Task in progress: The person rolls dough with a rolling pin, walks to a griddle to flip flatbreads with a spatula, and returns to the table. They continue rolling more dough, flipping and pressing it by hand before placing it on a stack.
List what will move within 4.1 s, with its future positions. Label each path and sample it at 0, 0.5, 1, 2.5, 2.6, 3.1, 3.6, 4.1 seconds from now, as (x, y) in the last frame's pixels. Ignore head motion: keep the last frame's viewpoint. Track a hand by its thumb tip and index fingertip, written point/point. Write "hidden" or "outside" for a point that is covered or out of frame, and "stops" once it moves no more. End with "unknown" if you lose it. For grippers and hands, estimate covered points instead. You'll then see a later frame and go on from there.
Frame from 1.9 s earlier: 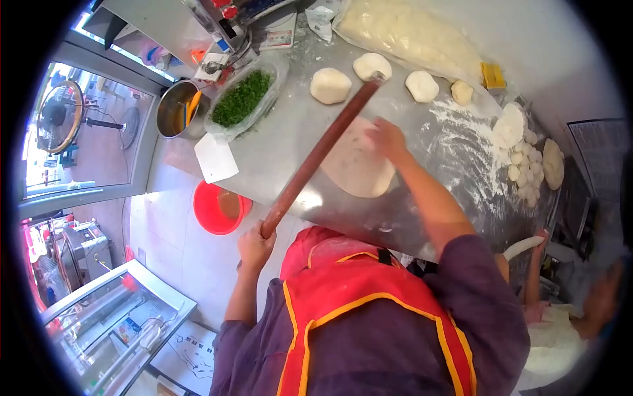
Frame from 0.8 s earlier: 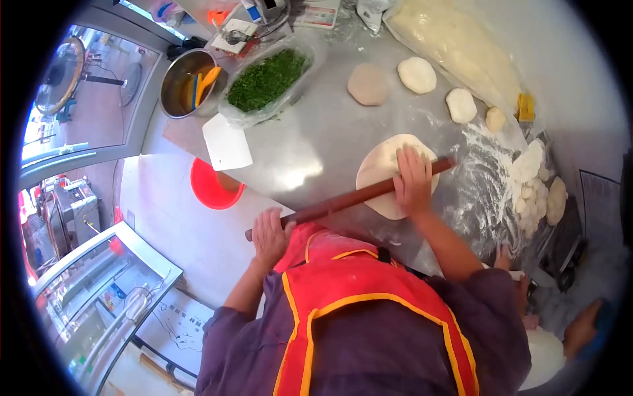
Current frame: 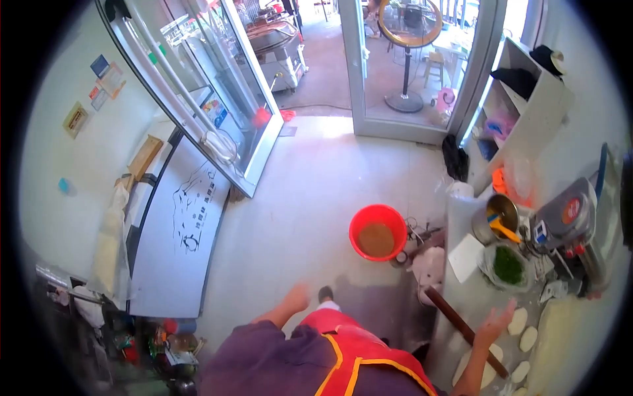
metal tongs: hidden hidden hidden hidden (295, 48) (295, 48) (303, 40) (323, 29)
left hand: (312, 297)/(308, 286) (284, 210)/(283, 208) (251, 169)/(251, 176) (296, 31)/(294, 30) (296, 34)/(293, 32) (298, 37)/(294, 39) (297, 36)/(293, 36) (295, 29)/(292, 30)
right hand: (496, 311)/(512, 300) (392, 231)/(397, 218) (321, 98)/(322, 94) (325, 36)/(326, 36) (323, 37)/(324, 37) (299, 47)/(300, 45) (305, 41)/(307, 41) (327, 31)/(329, 31)

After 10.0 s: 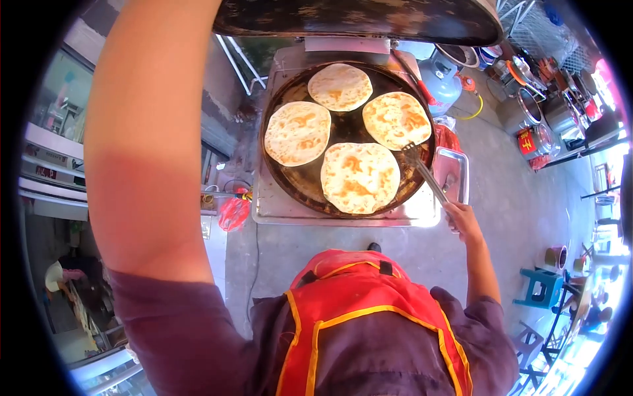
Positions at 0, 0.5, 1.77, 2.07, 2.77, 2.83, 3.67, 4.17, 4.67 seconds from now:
domed metal griddle lid: hidden (350, 29) (346, 123) (348, 115) (353, 107) (353, 107) (353, 107) (353, 107) hidden

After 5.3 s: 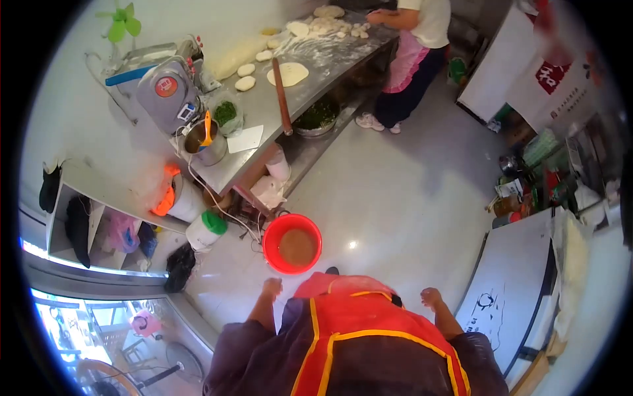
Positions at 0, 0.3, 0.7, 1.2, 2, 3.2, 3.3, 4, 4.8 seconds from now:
long wooden rolling pin: (282, 96) (282, 96) (276, 93) (276, 99) (266, 87) (278, 89) (286, 89) (289, 87) (309, 93)
flat round dough sheet: (288, 74) (288, 74) (288, 74) (288, 74) (288, 76) (296, 83) stops
left hand: (283, 287)/(280, 287) (306, 180)/(304, 180) (294, 115)/(284, 106) (285, 99)/(279, 103) (295, 80)/(290, 85) (296, 85)/(290, 89) (294, 88)/(287, 90) (260, 75)/(247, 72) (286, 88)/(271, 84)
right hand: (421, 293)/(419, 295) (426, 241)/(424, 244) (400, 129)/(400, 130) (316, 68)/(316, 69) (292, 58)/(288, 63) (298, 75)/(286, 68) (301, 69)/(290, 61) (294, 48)/(289, 43) (323, 59)/(316, 54)

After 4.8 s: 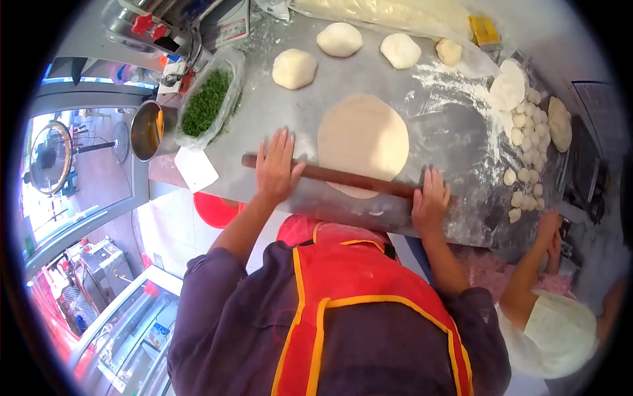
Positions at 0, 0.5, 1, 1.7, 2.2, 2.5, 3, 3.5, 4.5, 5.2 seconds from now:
long wooden rolling pin: (348, 179) (338, 144) (300, 108) (299, 104) (299, 104) (299, 104) (303, 113) (332, 199) (329, 191) (316, 158)
flat round dough sheet: (363, 146) (363, 146) (358, 156) (423, 127) (388, 185) (361, 160) (359, 157) stops
left hand: (302, 167)/(292, 138) (275, 182)/(267, 172) (292, 148)/(274, 130) (402, 129)/(399, 126) (358, 196)/(358, 194) (320, 172)/(316, 165) (272, 165)/(263, 155) (287, 243)/(281, 237) (289, 243)/(278, 238) (281, 213)/(272, 209)
right hand: (416, 192)/(427, 174) (417, 144)/(427, 125) (374, 143)/(375, 135) (449, 141)/(450, 138) (420, 192)/(416, 188) (397, 176)/(401, 172) (363, 158)/(379, 131) (362, 171)/(359, 146) (355, 159)/(350, 131) (398, 145)/(410, 128)

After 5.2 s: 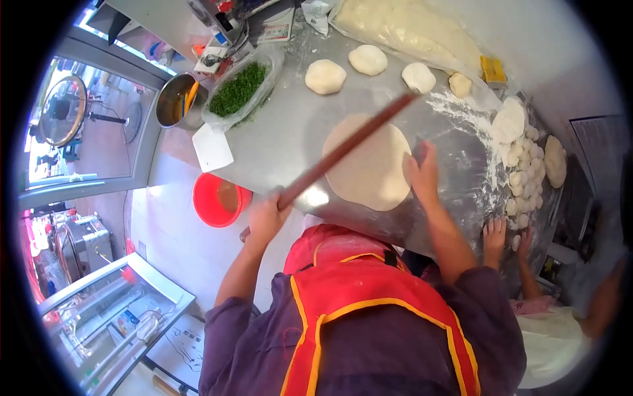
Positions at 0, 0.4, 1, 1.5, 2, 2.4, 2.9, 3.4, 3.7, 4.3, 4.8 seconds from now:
long wooden rolling pin: (331, 160) (305, 116) (371, 85) (371, 85) (308, 120) (334, 190) (318, 156) (325, 177) (339, 193) (416, 183) (421, 194)
flat round dough sheet: (368, 162) (365, 162) (416, 133) (378, 163) (379, 164) (377, 158) stops
left hand: (289, 206)/(280, 201) (303, 147)/(299, 125) (372, 125)/(381, 120) (324, 179)/(324, 158) (272, 163)/(266, 153) (286, 225)/(282, 215) (272, 222)/(264, 216) (287, 232)/(278, 226) (280, 228)/(276, 220) (415, 163)/(419, 146) (387, 155)/(391, 136)
right hand: (408, 158)/(420, 145) (386, 158)/(391, 151) (443, 156)/(441, 150) (400, 171)/(410, 153) (381, 188)/(385, 161) (386, 172)/(389, 148) (362, 146)/(360, 124) (374, 159)/(373, 136) (382, 179)/(384, 156) (419, 263)/(427, 250) (405, 270)/(411, 258)

